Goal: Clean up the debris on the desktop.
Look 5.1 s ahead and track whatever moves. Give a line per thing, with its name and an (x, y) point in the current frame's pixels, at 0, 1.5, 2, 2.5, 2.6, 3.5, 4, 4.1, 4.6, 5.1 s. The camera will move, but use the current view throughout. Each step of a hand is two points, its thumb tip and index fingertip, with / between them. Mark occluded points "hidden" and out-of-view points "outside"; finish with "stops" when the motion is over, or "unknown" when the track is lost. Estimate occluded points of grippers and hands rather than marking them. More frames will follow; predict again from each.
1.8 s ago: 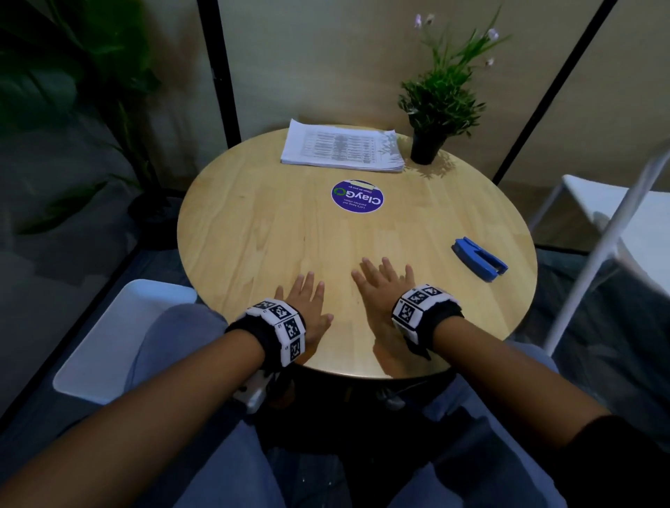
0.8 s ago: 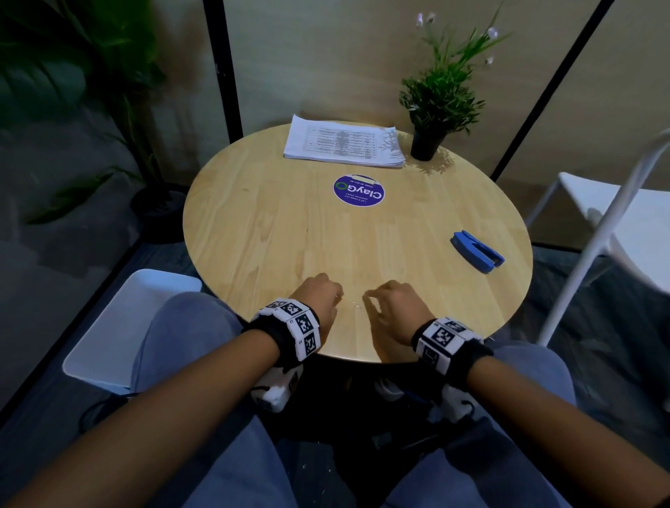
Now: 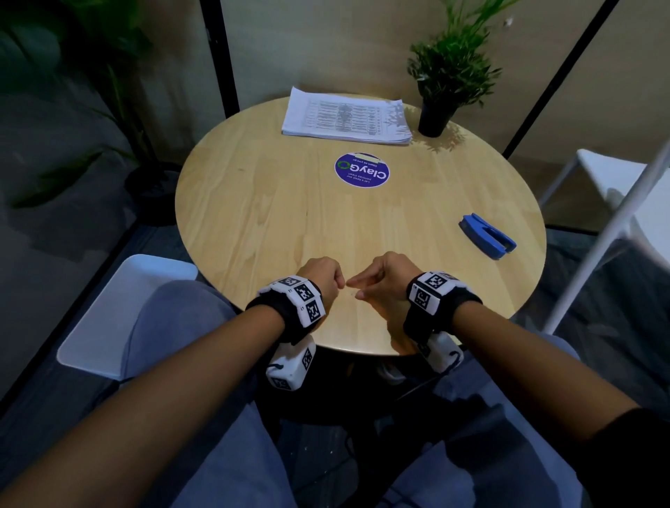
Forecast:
left hand: (329, 282)/(342, 287) (356, 298)/(355, 290) (344, 282)/(352, 281) (343, 293)/(350, 291) (342, 293)/(349, 291) (363, 289)/(360, 290) (361, 293)/(358, 290) (357, 294)/(354, 290) stops
right hand: (355, 295)/(349, 283) (366, 293)/(366, 292) (356, 300)/(354, 289) (356, 300)/(358, 297) (356, 300)/(360, 299) (369, 294)/(369, 288) (366, 294)/(370, 290) (367, 295)/(371, 289) (362, 300)/(361, 292) (364, 299)/(366, 297)

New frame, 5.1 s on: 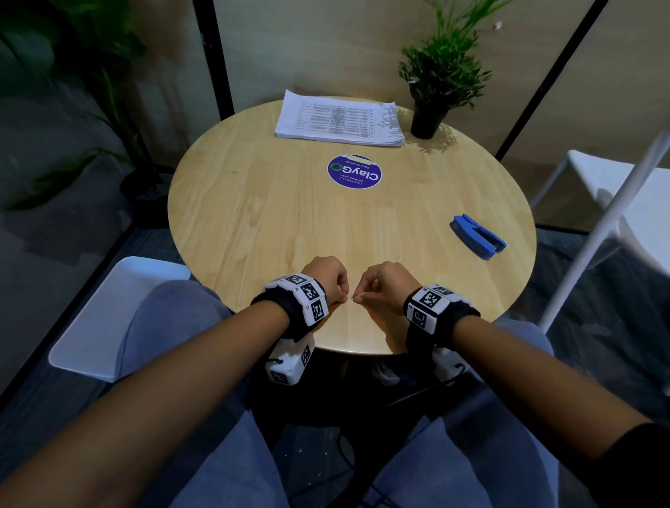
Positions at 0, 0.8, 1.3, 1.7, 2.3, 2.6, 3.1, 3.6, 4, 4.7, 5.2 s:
left hand: (346, 296)/(346, 293) (357, 294)/(356, 290) (362, 292)/(363, 290) (370, 283)/(368, 281) (352, 257)/(356, 261) (345, 255)/(346, 259) (221, 192)/(220, 198) (89, 259)/(92, 264) (104, 281)/(104, 281) (104, 276)/(106, 280) (149, 238)/(162, 217)
right hand: (355, 299)/(356, 297) (374, 276)/(370, 282) (386, 268)/(383, 273) (383, 269)/(379, 273) (388, 269)/(383, 274) (381, 268)/(377, 272) (261, 229)/(260, 233) (122, 241)/(134, 251) (124, 265)/(125, 263) (120, 261)/(132, 260) (182, 242)/(171, 224)

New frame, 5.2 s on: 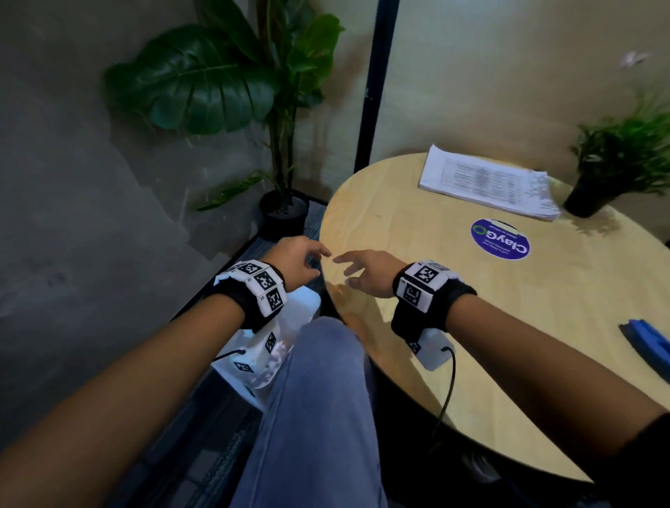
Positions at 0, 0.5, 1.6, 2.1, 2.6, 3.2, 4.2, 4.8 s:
blue stapler: (651, 345) (651, 345) (651, 345) (651, 345) (651, 345) (651, 345) (642, 340) outside
left hand: (318, 270)/(329, 253) (452, 319)/(464, 321) (445, 357)/(437, 309) (510, 375)/(515, 355) (508, 363)/(502, 359) (490, 359)/(495, 372) (502, 355)/(496, 342) (488, 338)/(474, 332)
right hand: (345, 281)/(333, 260) (523, 348)/(510, 343) (505, 375)/(503, 367) (543, 361)/(533, 364) (579, 390)/(571, 389) (586, 399)/(577, 398) (643, 355)/(660, 334) outside

